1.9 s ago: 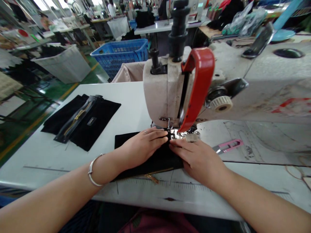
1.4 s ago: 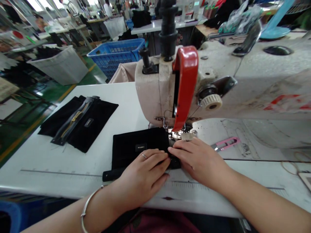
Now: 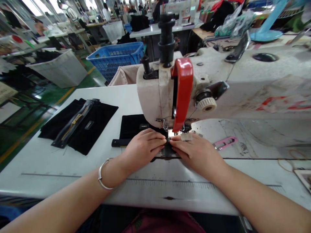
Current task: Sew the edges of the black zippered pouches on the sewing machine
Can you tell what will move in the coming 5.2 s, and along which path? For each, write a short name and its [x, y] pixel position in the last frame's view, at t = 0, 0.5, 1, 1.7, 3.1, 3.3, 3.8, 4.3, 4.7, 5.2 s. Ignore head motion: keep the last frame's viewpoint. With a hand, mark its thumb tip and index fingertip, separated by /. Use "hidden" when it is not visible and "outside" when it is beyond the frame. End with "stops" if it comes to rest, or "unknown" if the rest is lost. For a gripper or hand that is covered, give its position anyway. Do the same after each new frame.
black zippered pouch: [143, 131] [143, 128] [143, 125] [143, 125] outside stops
black zippered pouch: [88, 125] [88, 125] [88, 125] [88, 125] [88, 125] [93, 125] [54, 124] outside outside outside
left hand: [164, 145]/[168, 144] [164, 141]/[168, 142] [164, 136]/[167, 137] [163, 135]/[167, 136] [33, 174]/[41, 163] [85, 125]/[81, 121] [54, 120]/[52, 116] [109, 222]/[118, 176] [126, 203]/[127, 176] [126, 212]/[128, 187]
right hand: [176, 147]/[171, 145] [175, 144]/[170, 144] [175, 140]/[172, 140] [175, 140]/[171, 140] unknown

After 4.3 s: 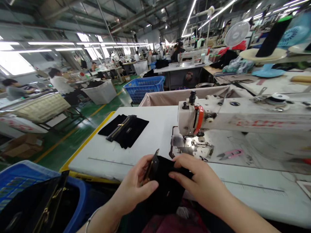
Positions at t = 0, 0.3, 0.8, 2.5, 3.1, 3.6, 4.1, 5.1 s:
black zippered pouch: [165, 186] [175, 192] [180, 195] [161, 160] [167, 147] stops
left hand: [157, 181]/[159, 159] [166, 173]/[162, 163] [168, 174]/[166, 166] [176, 143]/[177, 146] [182, 132]/[184, 129] [181, 137]/[182, 136] [180, 147]/[187, 145] [180, 149]/[188, 146]
right hand: [172, 172]/[177, 175] [183, 175]/[182, 178] [188, 175]/[194, 181] [209, 165]/[193, 159] [186, 156]/[179, 148] [187, 160]/[180, 151] [188, 161]/[181, 151] unknown

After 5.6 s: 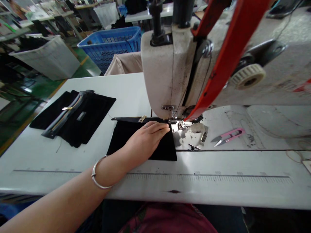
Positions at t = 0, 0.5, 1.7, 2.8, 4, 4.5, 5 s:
black zippered pouch: [142, 139] [143, 139] [141, 139] [144, 138] [141, 133] stops
left hand: [162, 136]/[171, 130] [158, 152]/[171, 137] [156, 151]/[173, 137] [151, 133]/[162, 124] [168, 151]/[172, 147] [168, 149]/[174, 145] [166, 151]/[172, 148]

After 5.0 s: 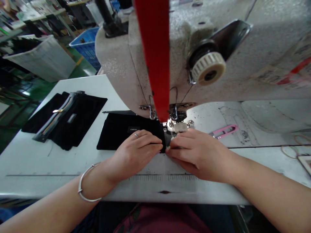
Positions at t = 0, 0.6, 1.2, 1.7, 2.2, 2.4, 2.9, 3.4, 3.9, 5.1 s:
black zippered pouch: [132, 132] [132, 133] [130, 132] [131, 132] [131, 126] [130, 124] [132, 124] [132, 124] [132, 124] [130, 112]
left hand: [158, 150]/[163, 148] [154, 142]/[160, 140] [154, 140]/[162, 132] [162, 142]/[167, 138] [159, 137]/[166, 133] [157, 139]/[164, 135] [158, 142]/[164, 139] [160, 141]/[164, 140] [160, 139]/[164, 138] [154, 126]/[160, 127]
right hand: [174, 159]/[167, 155] [172, 159]/[167, 155] [165, 150]/[159, 145] [166, 149]/[163, 151] [164, 154]/[160, 146] [164, 154]/[159, 146] [174, 148]/[168, 145] [175, 148]/[168, 147] [174, 148]/[166, 144] [170, 144]/[164, 134]

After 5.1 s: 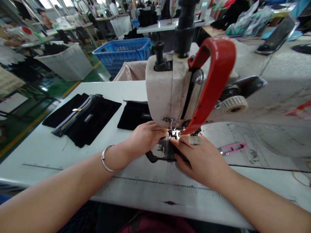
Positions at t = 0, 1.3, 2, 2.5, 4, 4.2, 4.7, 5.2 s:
black zippered pouch: [142, 118] [149, 169] [150, 166] [148, 159] [151, 166] [152, 166] [151, 164] [151, 156]
left hand: [163, 134]/[168, 135] [156, 147]/[170, 140] [141, 153]/[132, 133] [138, 159]/[142, 147] [161, 209]/[172, 204] [162, 208]/[173, 205] [162, 211]/[171, 208] [160, 203]/[171, 199]
right hand: [178, 153]/[172, 143] [178, 157]/[172, 152] [182, 169]/[173, 162] [172, 156]/[169, 154] [183, 221]/[176, 218] [182, 219]/[175, 217] [183, 220]/[174, 212] [181, 210]/[170, 201]

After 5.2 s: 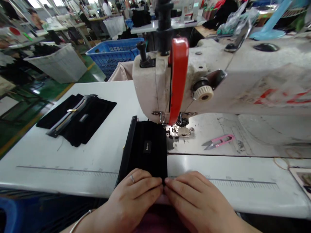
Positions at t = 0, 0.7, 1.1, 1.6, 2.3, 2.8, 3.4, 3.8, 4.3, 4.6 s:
black zippered pouch: [146, 151] [147, 130] [147, 124] [147, 125] [147, 122] [143, 114] [138, 147] [139, 153] [138, 152] [139, 147]
left hand: [155, 194]/[166, 190] [161, 156]/[166, 158] [161, 144]/[164, 144] [164, 144]/[164, 143] [158, 142]/[164, 144] [158, 129]/[163, 131] [157, 139]/[163, 134] [159, 145]/[166, 137] [161, 177]/[168, 158] [159, 166]/[167, 152]
right hand: [175, 198]/[165, 192] [172, 166]/[165, 161] [174, 153]/[167, 147] [174, 154]/[166, 150] [173, 150]/[165, 144] [172, 147]/[166, 138] [174, 146]/[166, 139] [174, 146]/[167, 142] [177, 150]/[169, 147] [178, 150]/[166, 142]

